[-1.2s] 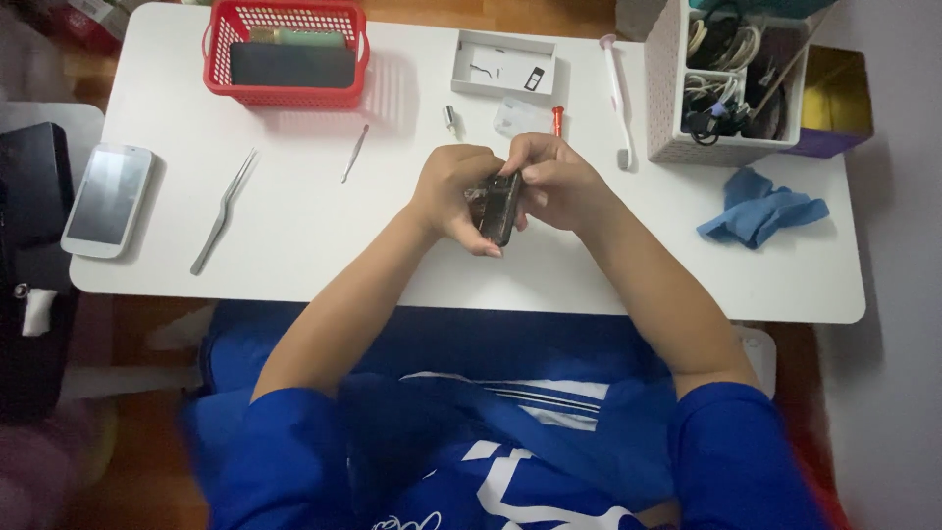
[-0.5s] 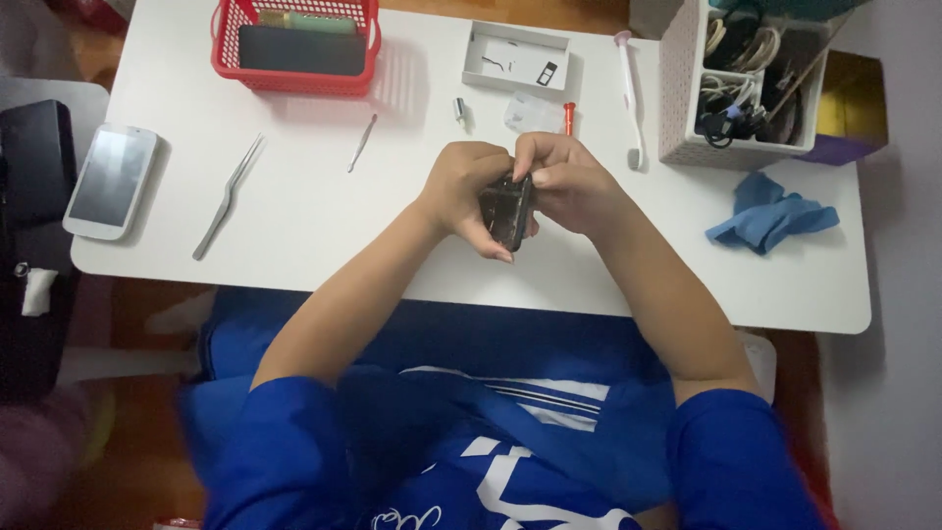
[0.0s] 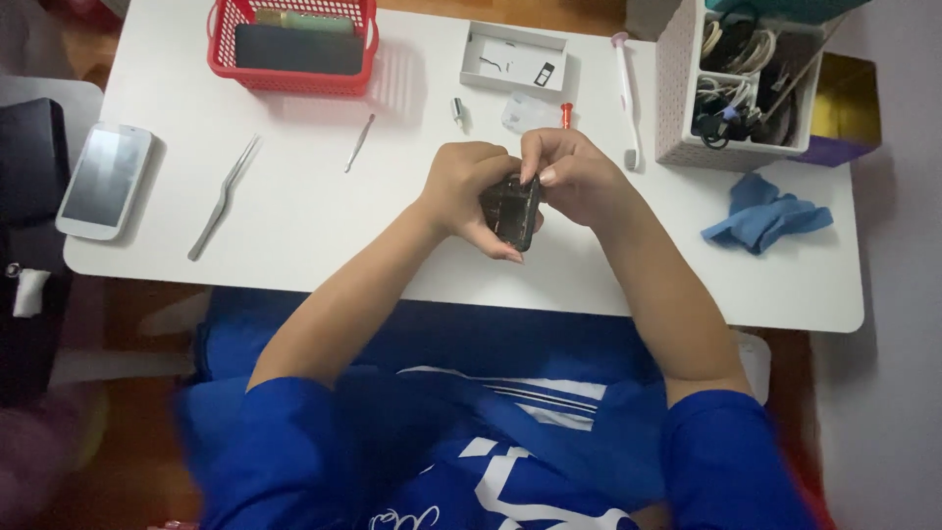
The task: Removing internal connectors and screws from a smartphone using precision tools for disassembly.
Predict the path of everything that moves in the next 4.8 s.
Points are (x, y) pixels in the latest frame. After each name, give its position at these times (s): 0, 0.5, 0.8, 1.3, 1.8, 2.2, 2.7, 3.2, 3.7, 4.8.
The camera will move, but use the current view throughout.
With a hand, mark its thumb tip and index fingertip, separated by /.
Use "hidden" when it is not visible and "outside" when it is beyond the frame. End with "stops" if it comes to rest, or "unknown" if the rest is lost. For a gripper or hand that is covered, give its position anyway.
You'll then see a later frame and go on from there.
black smartphone: (515, 212) (515, 206) (512, 198) (511, 193) (509, 202) (503, 194) (479, 178) (458, 177) stops
left hand: (530, 259)/(522, 183) (535, 255)/(524, 165) (531, 243)/(511, 158) (540, 236)/(516, 170) (532, 247)/(519, 188) (518, 243)/(512, 154) (464, 95)/(490, 90) (478, 99)/(476, 143) (469, 91)/(472, 136) (471, 90)/(470, 136)
right hand: (536, 177)/(521, 180) (536, 173)/(519, 177) (532, 165)/(511, 165) (532, 156)/(512, 163) (534, 166)/(509, 190) (545, 162)/(519, 181) (485, 247)/(465, 239) (450, 244)/(440, 239) stops

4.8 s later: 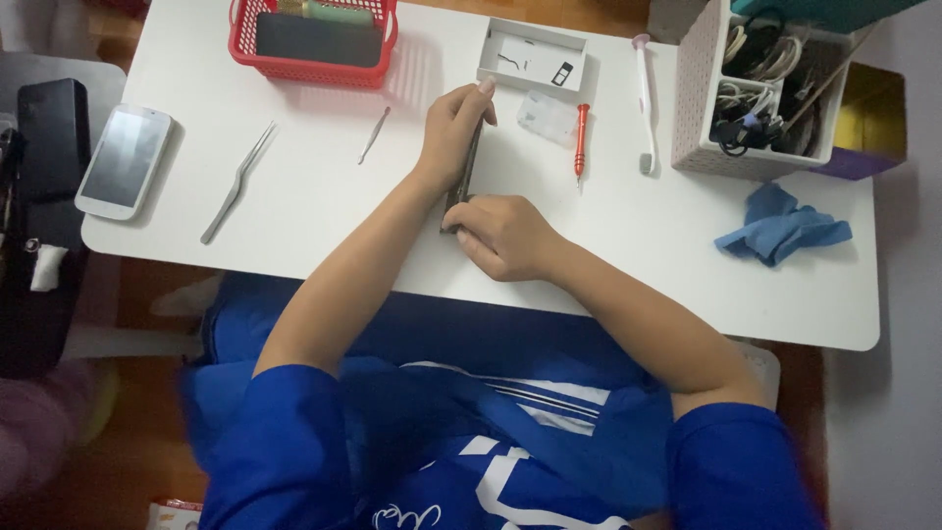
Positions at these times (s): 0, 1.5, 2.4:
left hand: (489, 82)/(486, 129) (492, 87)/(505, 133) (491, 90)/(505, 135)
right hand: (463, 232)/(448, 228) (471, 203)/(492, 119) (477, 189)/(502, 111)

